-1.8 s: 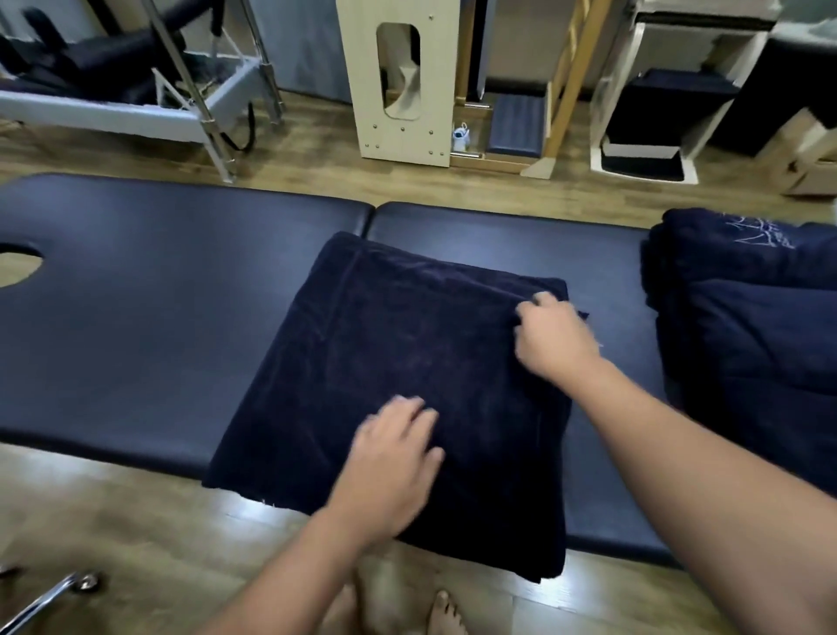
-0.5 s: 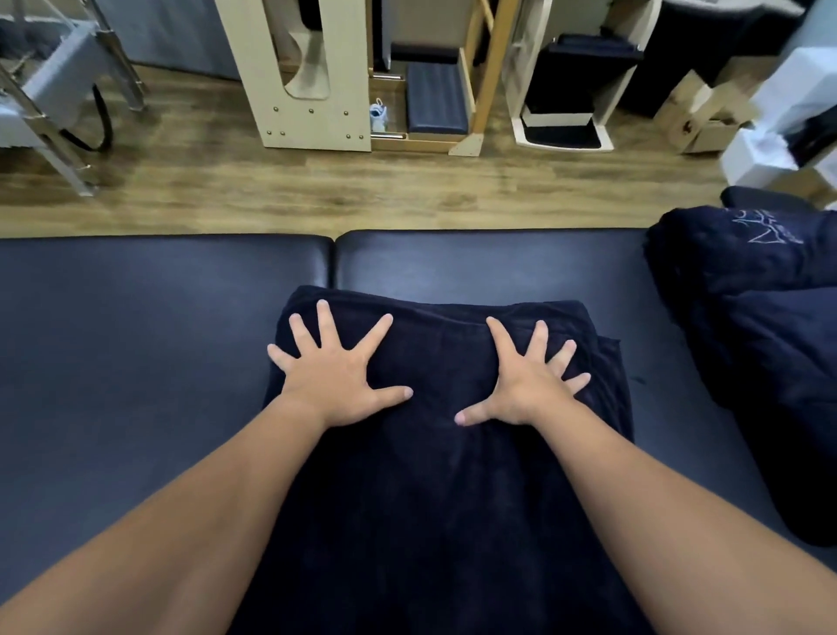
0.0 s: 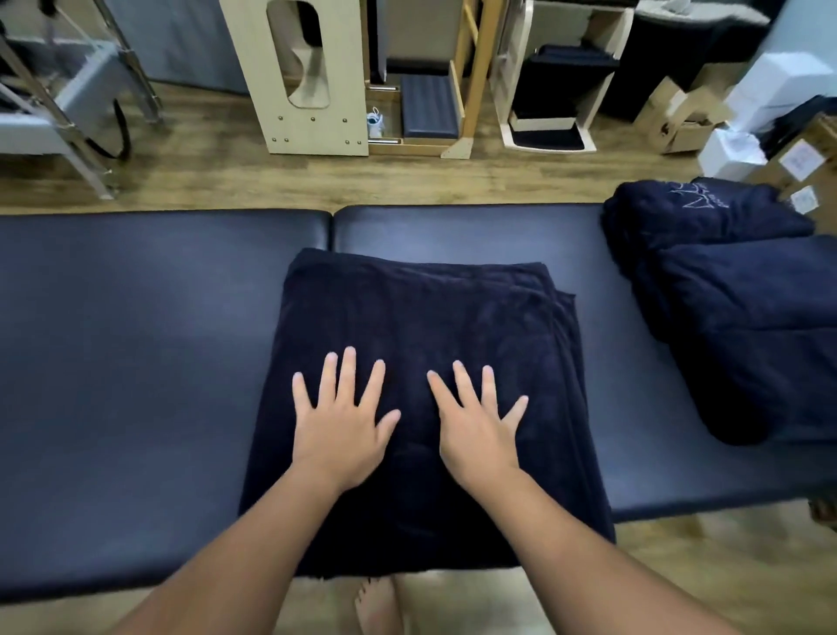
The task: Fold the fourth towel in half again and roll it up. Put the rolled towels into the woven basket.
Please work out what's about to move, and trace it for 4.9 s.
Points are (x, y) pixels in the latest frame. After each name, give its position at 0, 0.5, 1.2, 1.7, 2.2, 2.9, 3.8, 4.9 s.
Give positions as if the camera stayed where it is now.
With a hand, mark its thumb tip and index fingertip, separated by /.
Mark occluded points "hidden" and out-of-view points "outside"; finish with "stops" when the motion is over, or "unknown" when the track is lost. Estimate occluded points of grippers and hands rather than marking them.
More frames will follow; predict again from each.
navy towel with bold RE logo: (425, 399) (425, 399) (432, 393) (429, 339) (435, 325) (429, 336) (590, 493) outside
left hand: (391, 411)/(374, 367) (239, 623)/(299, 510) (276, 502)/(296, 485) (302, 259)/(304, 245) (365, 294)/(354, 253) (359, 295)/(330, 246) (525, 439)/(525, 374) outside
right hand: (448, 418)/(434, 367) (559, 617)/(524, 501) (574, 600)/(559, 535) (550, 302)/(543, 278) (479, 287)/(504, 256) (489, 313)/(546, 285) (713, 543)/(756, 507) outside

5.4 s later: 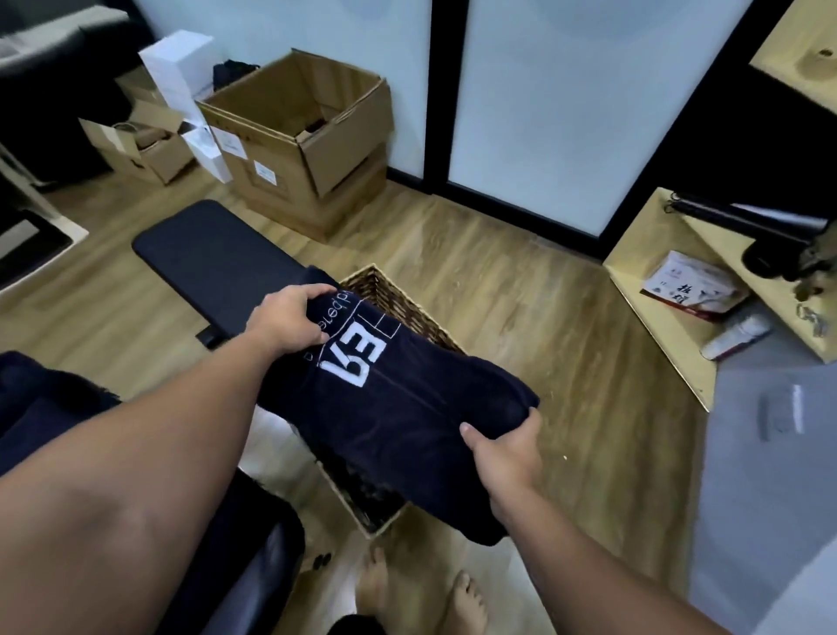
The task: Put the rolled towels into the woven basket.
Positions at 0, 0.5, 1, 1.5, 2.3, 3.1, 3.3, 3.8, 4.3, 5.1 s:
navy towel with bold RE logo: (399, 399) (379, 381) (377, 389) (378, 403) (371, 401) stops
plain navy towel: (222, 537) (222, 537) (222, 537) (222, 537) (222, 537) (119, 615) (218, 512) (331, 328) (347, 344) (338, 350)
left hand: (325, 334)/(334, 286) (353, 331)/(373, 300) (352, 375)/(355, 332) (358, 382)/(354, 351) (52, 628)/outside outside (131, 579)/(94, 555) (272, 353)/(245, 337) (330, 376)/(295, 349) (300, 378)/(288, 377)
right hand: (467, 425)/(527, 406) (414, 402)/(468, 409) (392, 448)/(435, 398) (393, 461)/(439, 415) (225, 515)/(238, 490) (204, 507)/(214, 444) (288, 433)/(294, 383) (379, 293)/(392, 273) (371, 351)/(371, 313) (354, 364)/(354, 346)

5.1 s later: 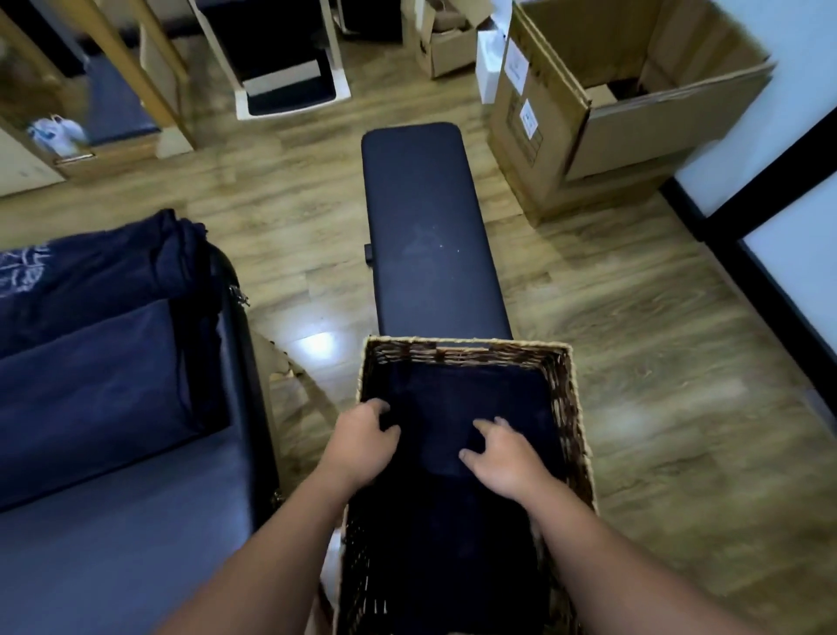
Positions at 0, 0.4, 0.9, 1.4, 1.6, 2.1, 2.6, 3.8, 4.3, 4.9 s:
plain navy towel: (92, 399) (92, 399) (98, 403) (122, 413) (164, 445) (445, 512) (467, 532) (448, 487) stops
navy towel with RM Fitness logo: (85, 275) (85, 275) (85, 275) (85, 275) (85, 275) (85, 275) (85, 275) (85, 275) (104, 292) (120, 304)
left hand: (394, 427)/(386, 407) (184, 463)/(191, 444) outside (14, 448)/outside (59, 480)/(28, 423) (376, 516)/(362, 447) (401, 540)/(412, 479) (80, 398)/(94, 382) (11, 307)/outside (24, 315)/outside
right hand: (461, 449)/(478, 416) (256, 445)/(283, 419) (95, 392)/(155, 327) (136, 406)/(168, 334) (197, 440)/(229, 373) (519, 525)/(554, 473) (528, 549)/(546, 487) (207, 366)/(234, 347) (83, 267)/(151, 220) (133, 279)/(159, 230)

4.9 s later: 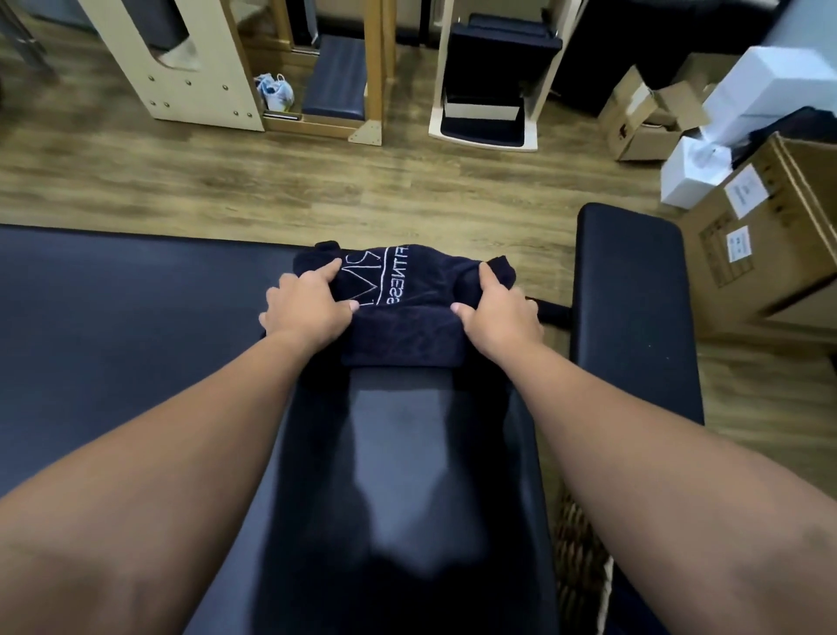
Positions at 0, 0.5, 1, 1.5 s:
navy towel with RM Fitness logo: (403, 308) (534, 513) outside outside
left hand: (354, 297)/(333, 253) (489, 523)/(470, 445) outside outside
right hand: (456, 300)/(489, 262) (617, 531)/(644, 472) outside outside

